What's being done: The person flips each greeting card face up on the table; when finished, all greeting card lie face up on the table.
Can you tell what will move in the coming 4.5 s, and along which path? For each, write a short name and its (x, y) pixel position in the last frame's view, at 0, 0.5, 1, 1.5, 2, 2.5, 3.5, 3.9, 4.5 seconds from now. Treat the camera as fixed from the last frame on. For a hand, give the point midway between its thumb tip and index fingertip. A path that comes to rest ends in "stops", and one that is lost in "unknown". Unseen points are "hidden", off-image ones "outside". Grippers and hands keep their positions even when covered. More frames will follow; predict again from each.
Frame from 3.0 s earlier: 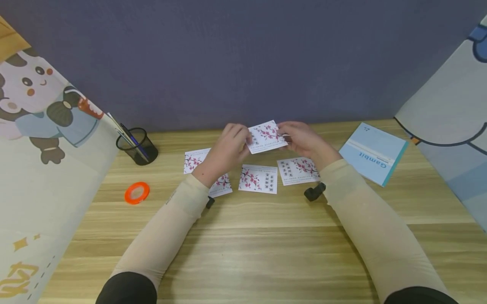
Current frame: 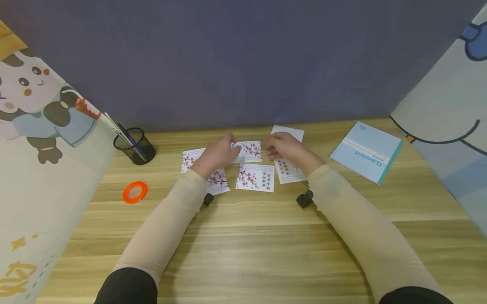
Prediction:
left hand: (240, 143) (265, 131) (271, 127) (275, 126) stops
right hand: (269, 140) (286, 131) (297, 130) (307, 129) (307, 131) (306, 132) (306, 130) (305, 131) (303, 134)

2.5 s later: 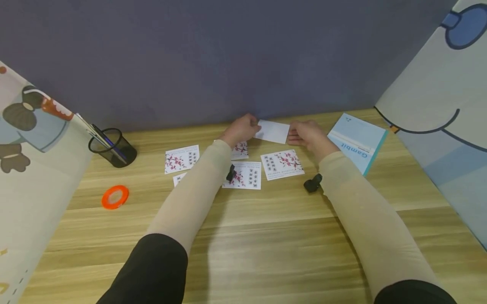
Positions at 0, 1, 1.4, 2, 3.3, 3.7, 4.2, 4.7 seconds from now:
plum blossom greeting card: (272, 132) (272, 131) (271, 131) (271, 130) (270, 131) (268, 131) (266, 127) (264, 126)
left hand: (260, 123) (260, 125) (260, 125) (261, 125) (255, 133) (250, 133) (252, 122) (249, 121)

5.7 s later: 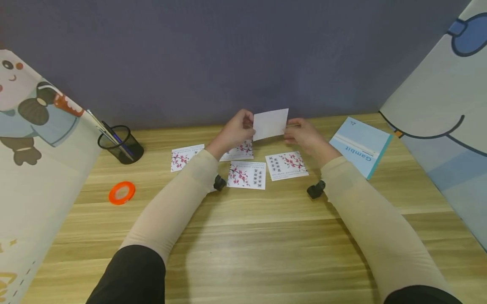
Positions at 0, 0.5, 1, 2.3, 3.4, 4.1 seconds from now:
plum blossom greeting card: (270, 124) (270, 120) (272, 126) (271, 140) stops
left hand: (255, 125) (254, 127) (257, 133) (253, 138) (256, 130) (257, 135)
right hand: (289, 125) (289, 125) (289, 121) (282, 133) (289, 128) (287, 130)

